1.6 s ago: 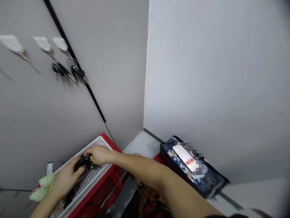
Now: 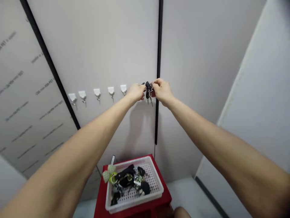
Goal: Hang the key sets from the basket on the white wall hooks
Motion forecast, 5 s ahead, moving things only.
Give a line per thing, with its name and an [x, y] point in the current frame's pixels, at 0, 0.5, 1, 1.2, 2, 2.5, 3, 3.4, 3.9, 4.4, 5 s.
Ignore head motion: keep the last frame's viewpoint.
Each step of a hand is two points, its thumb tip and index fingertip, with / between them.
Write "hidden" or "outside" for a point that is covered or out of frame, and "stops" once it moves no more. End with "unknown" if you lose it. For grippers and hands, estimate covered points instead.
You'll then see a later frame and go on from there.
key bunch with black strap and green charm: [117, 176] [117, 176] [117, 176] [117, 176] [117, 176] [110, 171] [116, 168] [107, 183] [98, 166] [67, 143] [74, 139]
left hand: [145, 87]/[146, 92] [133, 169]/[136, 165] [115, 151]/[118, 162] [96, 135]/[102, 152] [108, 161]/[108, 165] [120, 175]/[119, 175] [116, 170]/[119, 167] [111, 161]/[116, 156] [99, 142]/[103, 140] [64, 115]/[67, 114] [71, 117]/[74, 117]
right hand: [153, 84]/[149, 85] [140, 163]/[137, 165] [126, 147]/[127, 159] [116, 128]/[115, 146] [109, 155]/[114, 163] [126, 166]/[128, 172] [124, 169]/[125, 177] [110, 160]/[107, 156] [98, 140]/[99, 138] [58, 111]/[65, 114] [71, 115]/[77, 119]

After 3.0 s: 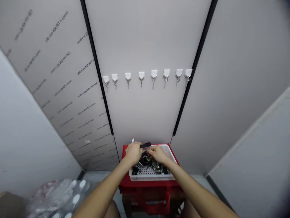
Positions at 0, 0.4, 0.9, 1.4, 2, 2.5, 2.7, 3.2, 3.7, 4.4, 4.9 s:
key bunch with black strap and green charm: [140, 147] [137, 156] [132, 140] [107, 117] [109, 116] [109, 115] [111, 113] [111, 116] stops
brass key bunch with round ring: [146, 160] [146, 160] [146, 160] [146, 160] [146, 160] [146, 160] [145, 160] [145, 151] [145, 152] [124, 116] [117, 97]
left hand: [141, 149]/[143, 147] [139, 139]/[143, 136] [132, 121]/[134, 120] [103, 93]/[105, 93] [105, 97]/[107, 97] [107, 110]/[107, 105] [116, 123]/[117, 119] [141, 154]/[143, 147] [144, 144]/[146, 145] [122, 102]/[123, 104] [110, 84]/[113, 83]
right hand: [148, 150]/[148, 156] [139, 138]/[135, 135] [131, 118]/[130, 118] [101, 89]/[104, 92] [107, 95]/[110, 99] [149, 157]/[146, 154] [146, 160]/[145, 158] [146, 150]/[148, 153] [141, 134]/[143, 136] [121, 105]/[123, 107] [114, 85]/[114, 87]

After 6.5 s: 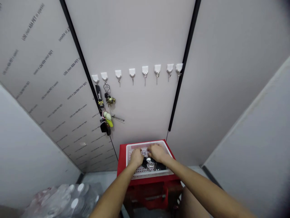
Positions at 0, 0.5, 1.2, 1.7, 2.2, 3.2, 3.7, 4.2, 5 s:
keys with silver clip: [148, 161] [141, 148] [121, 92] [120, 96] stops
bunch of slim black-headed keys: hidden hidden hidden [156, 152] [157, 156] [149, 153] [140, 144] [138, 127] [130, 85]
left hand: [141, 156]/[142, 152] [141, 143]/[142, 142] [119, 83]/[116, 82] [119, 96]/[118, 92] [149, 157]/[151, 155] [146, 154]/[147, 152] [137, 142]/[137, 140] [137, 130]/[137, 126] [128, 90]/[129, 84]
right hand: [150, 154]/[149, 154] [141, 142]/[138, 144] [118, 86]/[119, 87] [126, 98]/[125, 98] [166, 162]/[162, 159] [152, 152]/[145, 152] [143, 141]/[142, 142] [138, 123]/[138, 124] [134, 79]/[133, 82]

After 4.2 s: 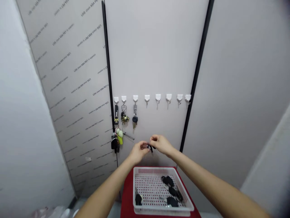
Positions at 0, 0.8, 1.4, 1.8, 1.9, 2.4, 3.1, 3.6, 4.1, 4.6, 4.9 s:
bunch of slim black-headed keys: [150, 147] [144, 107] [147, 110] stops
black-headed keys on ring: [169, 181] [169, 181] [169, 181] [169, 181] [171, 181] [168, 173] [157, 164] [155, 161] [151, 153] [159, 116] [158, 108]
left hand: [150, 150]/[149, 146] [144, 111]/[144, 106] [144, 157]/[142, 150] [166, 200]/[167, 194] [164, 199]/[166, 194] [167, 181]/[165, 178] [152, 166]/[152, 166] [153, 157]/[154, 155] [153, 147]/[153, 144] [157, 113]/[158, 113] [157, 112]/[159, 108]
right hand: [151, 143]/[151, 145] [149, 103]/[148, 105] [166, 171]/[162, 170] [176, 195]/[171, 189] [176, 194]/[172, 190] [164, 169]/[166, 168] [163, 159]/[165, 161] [157, 158]/[155, 158] [157, 151]/[154, 147] [163, 108]/[162, 110] [160, 103]/[160, 105]

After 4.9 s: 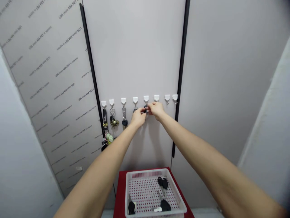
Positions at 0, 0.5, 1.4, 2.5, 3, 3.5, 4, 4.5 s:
black keys with oval fob: [163, 183] [163, 183] [157, 183] [159, 154] [160, 110] [158, 116] stops
left hand: [145, 114]/[147, 110] [144, 143]/[146, 138] [151, 187]/[153, 178] [157, 146]/[159, 146] [161, 119]/[159, 111] [152, 144]/[152, 137] [154, 212]/[158, 209] [151, 193]/[152, 191]
right hand: [148, 105]/[148, 107] [154, 139]/[152, 138] [157, 178]/[156, 182] [160, 150]/[158, 151] [161, 103]/[159, 105] [163, 112]/[161, 111] [170, 210]/[167, 207] [171, 205]/[168, 205]

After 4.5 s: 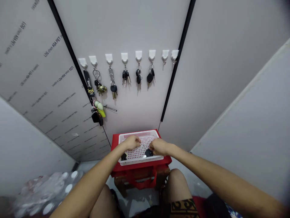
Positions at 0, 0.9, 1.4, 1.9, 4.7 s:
black keys with long silver blades: [149, 153] [146, 125] [162, 72] [160, 70] [162, 73]
small black key set: [124, 157] [124, 157] [124, 157] [124, 157] [130, 144]
left hand: [139, 146]/[141, 145] [148, 126]/[148, 120] [162, 79]/[162, 72] [152, 74]/[157, 72] [131, 139]/[127, 141]
right hand: [155, 152]/[153, 152] [149, 119]/[150, 121] [170, 62]/[169, 63] [165, 61]/[167, 62] unknown

